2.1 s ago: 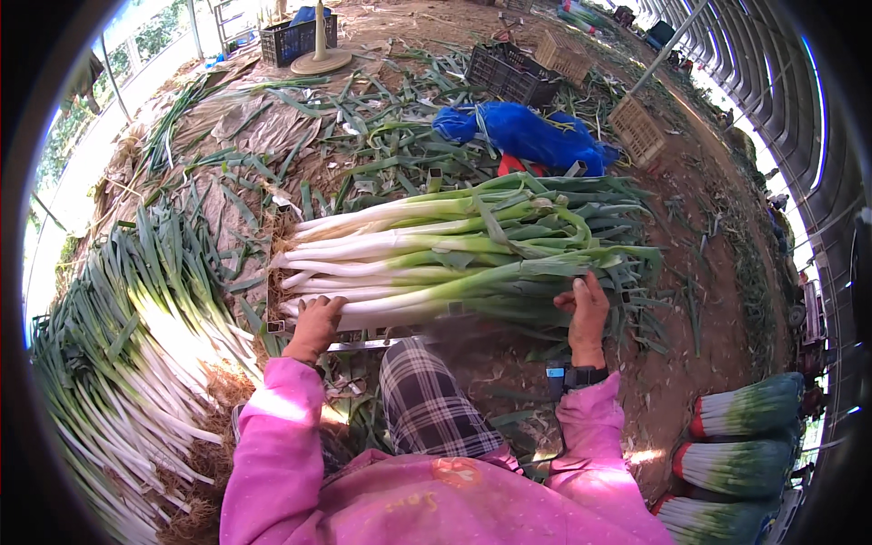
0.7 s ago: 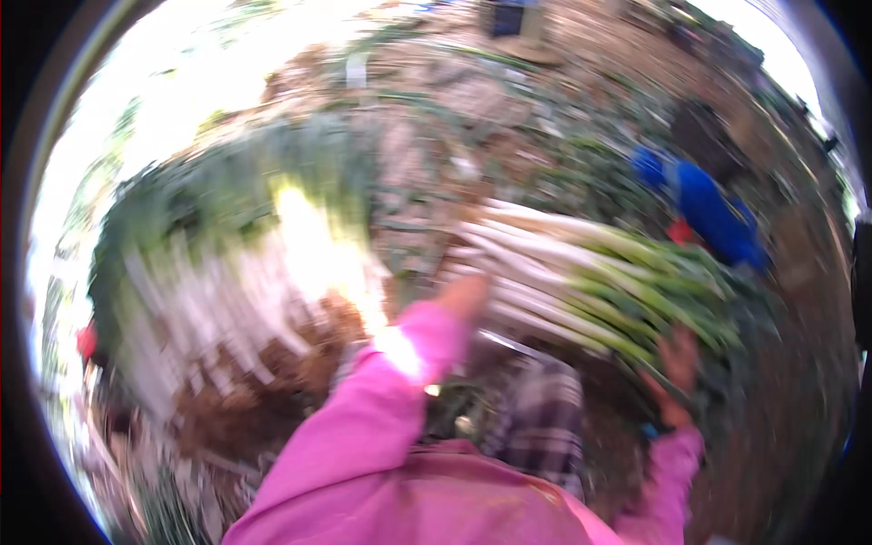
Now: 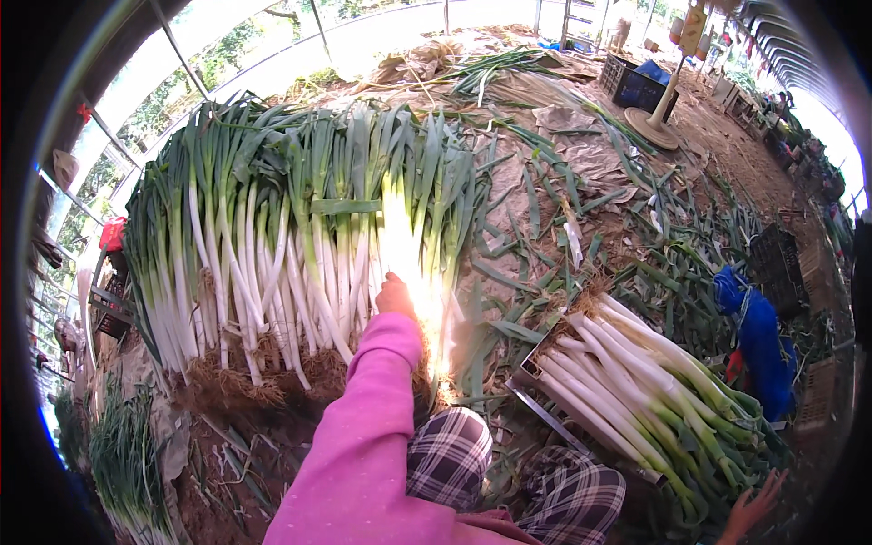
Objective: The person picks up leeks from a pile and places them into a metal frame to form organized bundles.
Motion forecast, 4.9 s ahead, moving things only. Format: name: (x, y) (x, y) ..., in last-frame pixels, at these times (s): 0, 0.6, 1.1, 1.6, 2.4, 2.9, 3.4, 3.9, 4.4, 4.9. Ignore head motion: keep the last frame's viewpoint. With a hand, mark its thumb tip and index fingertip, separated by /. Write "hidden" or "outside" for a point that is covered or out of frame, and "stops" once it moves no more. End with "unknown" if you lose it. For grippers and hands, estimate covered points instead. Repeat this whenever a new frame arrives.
long straight leek: (398, 238) (412, 391) (708, 492) (650, 453) (649, 457) stops
thin curved leek: hidden hidden hidden hidden (664, 413) (668, 408) (673, 406) (641, 409) (650, 411) (680, 375)
long green leek leaf: hidden (565, 221) (663, 373) (604, 307) (627, 328) (627, 328) (627, 328) (627, 328) (627, 328) (619, 319)
left hand: (400, 289)/(388, 277) (358, 530)/(375, 491) (515, 445)/(543, 424) (561, 379)/(564, 373) (550, 383)/(560, 368) (614, 404)/(629, 393) (641, 384)/(662, 370) (582, 390)/(581, 384) (576, 361)/(581, 348) (561, 276)/(556, 269)
right hand: (757, 492)/(780, 467) (530, 348)/(525, 323) (811, 440)/(819, 400) (695, 490)/(684, 483) (665, 479)/(669, 464) (696, 457)/(705, 443) (711, 460)/(720, 441) (668, 458)/(677, 445) stops

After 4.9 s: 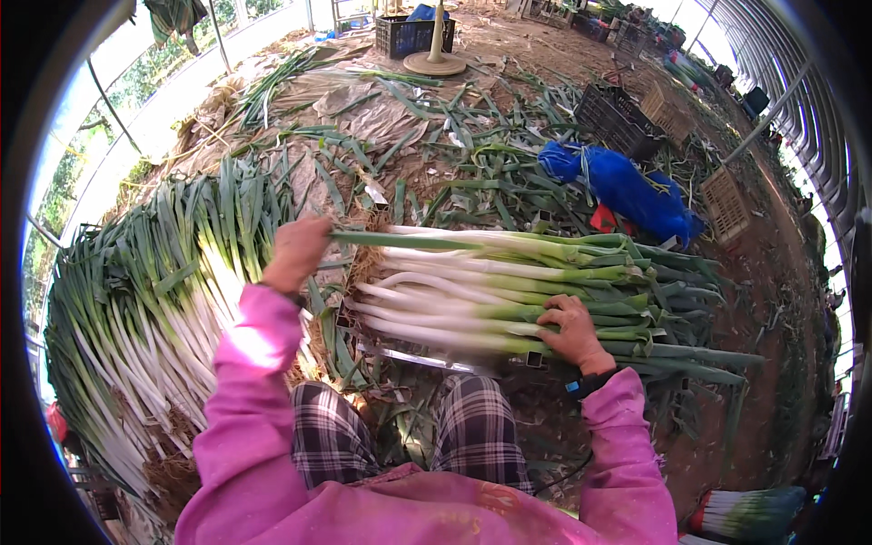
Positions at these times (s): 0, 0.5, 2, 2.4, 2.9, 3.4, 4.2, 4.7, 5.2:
long green leek leaf: (406, 241) (283, 187) (323, 222) stops
thick leek: hidden hidden hidden hidden hidden hidden (199, 295) (195, 304) (108, 251)
left hand: (330, 237)/(324, 233) (354, 228)/(366, 205) (420, 275)/(428, 259) (413, 257)/(411, 245) (406, 202)/(408, 208) (339, 253)/(338, 249) (252, 346)/(246, 347) (211, 319)/(205, 321) unknown
right hand: (544, 329)/(546, 320) (558, 291)/(546, 282) (547, 279)/(545, 271) (538, 290)/(545, 270) (529, 289)/(540, 268) (552, 288)/(559, 265) (564, 288)/(569, 265) (550, 285)/(556, 262) (535, 296)/(547, 264)

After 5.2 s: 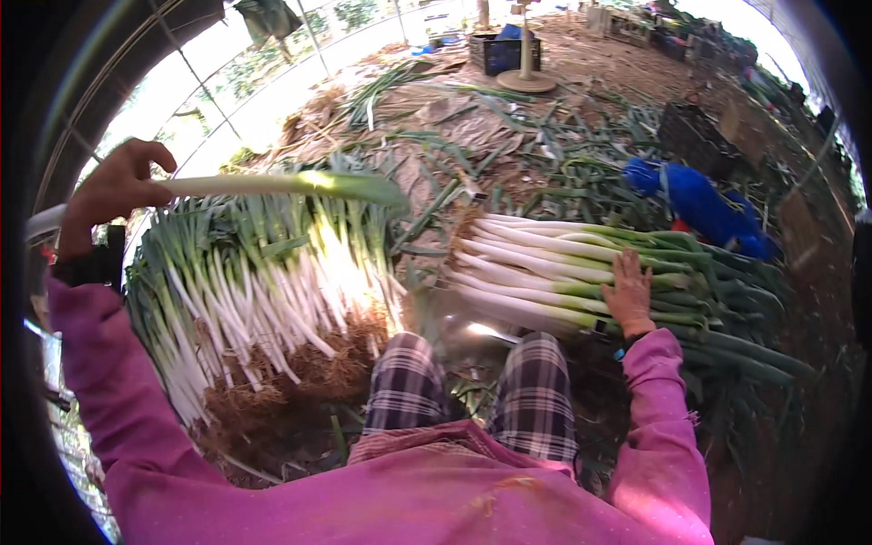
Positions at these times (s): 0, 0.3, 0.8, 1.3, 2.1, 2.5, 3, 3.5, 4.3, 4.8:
thick leek: (245, 184) (534, 105) (610, 314) (630, 241) (613, 291) (596, 318) (598, 314) (601, 327) (605, 330) (603, 316)
left hand: (169, 194)/(170, 167) (329, 121)/(343, 84) (542, 301)/(545, 286) (587, 234)/(591, 218) (550, 274)/(556, 259) (548, 306)/(551, 291) (564, 314)/(566, 297) (534, 319)/(548, 302) (534, 316)/(547, 300) unknown
right hand: (609, 286)/(621, 257) (630, 330)/(640, 305) (741, 329)/(730, 302) (768, 251)/(761, 235) (725, 293)/(726, 276) (713, 335)/(708, 326) (749, 335)/(759, 333) (685, 334)/(702, 311) (745, 359)/(758, 367) (668, 381)/(686, 377)

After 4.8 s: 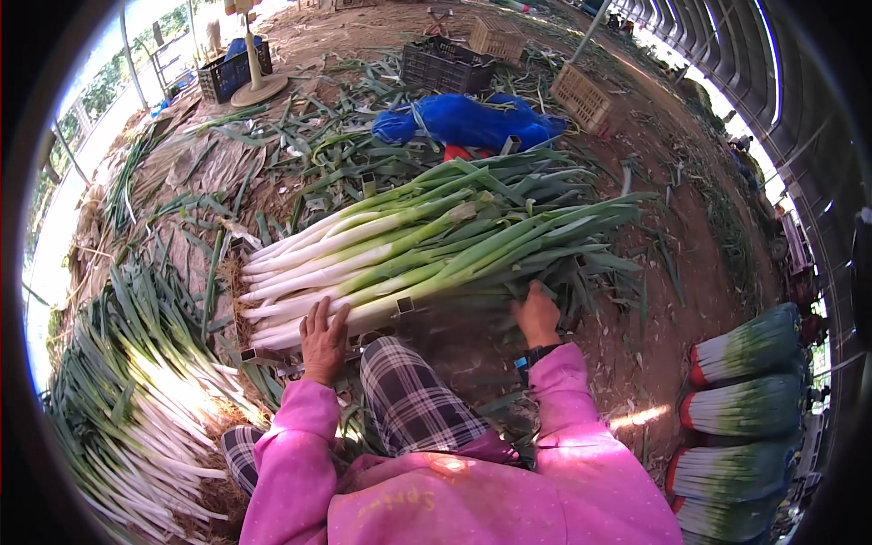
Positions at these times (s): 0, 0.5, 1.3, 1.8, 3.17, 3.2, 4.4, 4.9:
leek with drooping leaf: hidden hidden hidden (157, 383) (47, 246) (65, 224) (383, 291) (378, 289)
right hand: (515, 298)/(531, 285) (559, 243)/(561, 237) (461, 286)/(446, 276) (449, 283)/(446, 281) (439, 283)/(436, 280) (439, 283)/(435, 280) (448, 291)/(433, 262) (445, 290)/(425, 261)

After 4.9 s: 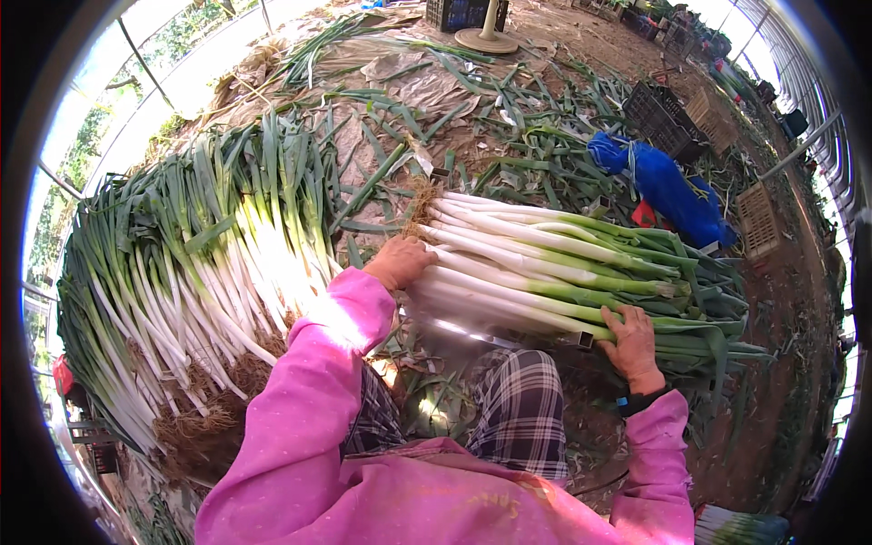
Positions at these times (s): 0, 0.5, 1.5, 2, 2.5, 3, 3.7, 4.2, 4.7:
leek with bushy roots: hidden hidden hidden (211, 290) (92, 286) outside (565, 287) (547, 270) (545, 279)
left hand: (418, 265)/(426, 260) (400, 259)/(407, 254) (424, 271)/(425, 270) (236, 305)/(220, 306) (89, 287)/(86, 287) (356, 23)/outside (530, 284)/(537, 266) (456, 246)/(461, 240) (456, 257)/(449, 251)
right hand: (603, 339)/(606, 306) (604, 338)/(606, 306) (599, 326)/(601, 302) (618, 336)/(620, 304) (604, 326)/(609, 294) (592, 325)/(601, 297) (597, 339)/(603, 311) (616, 300)/(619, 285) (604, 300)/(604, 289)

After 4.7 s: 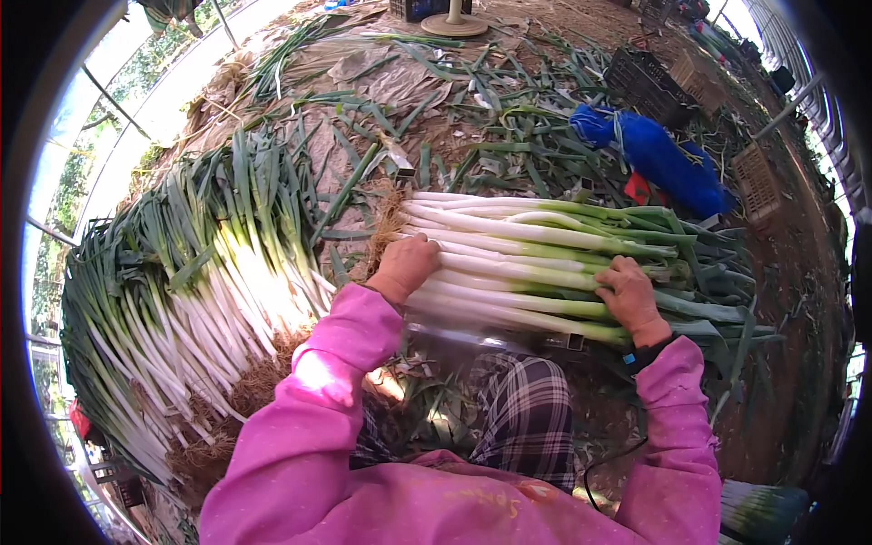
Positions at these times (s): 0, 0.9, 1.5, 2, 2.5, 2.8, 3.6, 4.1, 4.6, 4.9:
slender leek: hidden (212, 292) (228, 195) (524, 259) (542, 266) stops
left hand: (438, 258)/(431, 253) (233, 320)/(226, 316) (252, 202)/(253, 199) (454, 271)/(482, 248) (467, 270)/(492, 262) (461, 267)/(478, 262) (446, 249)/(442, 225) (442, 254)/(435, 225) (457, 266)/(456, 240) (289, 262)/(286, 254)
right hand: (601, 289)/(601, 277) (607, 271)/(606, 260) (617, 285)/(617, 275) (602, 296)/(606, 277) (614, 300)/(613, 278) (620, 298)/(616, 278) (614, 288)/(611, 270) (608, 283)/(600, 265) (618, 273)/(609, 262) (628, 279)/(618, 264)

